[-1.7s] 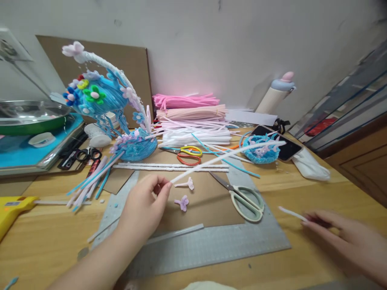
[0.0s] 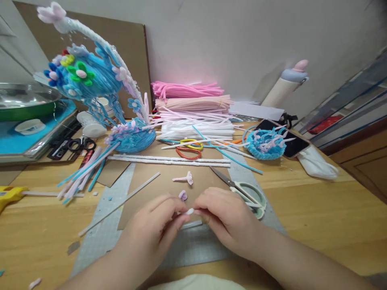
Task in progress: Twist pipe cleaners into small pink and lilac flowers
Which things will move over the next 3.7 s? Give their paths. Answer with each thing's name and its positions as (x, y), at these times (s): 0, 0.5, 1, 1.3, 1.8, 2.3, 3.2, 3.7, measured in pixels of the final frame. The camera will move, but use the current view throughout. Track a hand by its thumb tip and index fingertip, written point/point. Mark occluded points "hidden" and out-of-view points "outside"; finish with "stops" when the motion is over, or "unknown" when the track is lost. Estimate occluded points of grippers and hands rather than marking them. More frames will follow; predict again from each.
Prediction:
left hand: (184, 216)/(188, 217) (181, 212)/(184, 221) (179, 215)/(184, 218) (178, 211)/(181, 216) (182, 218)/(188, 224) (185, 221)/(193, 229) (181, 213)/(188, 217) (181, 215)/(187, 219)
right hand: (199, 211)/(195, 217) (202, 223)/(196, 229) (199, 218)/(195, 220) (197, 223)/(194, 227) (196, 221)/(196, 230) (200, 214)/(193, 218) (195, 235)/(196, 242) (194, 225)/(194, 239)

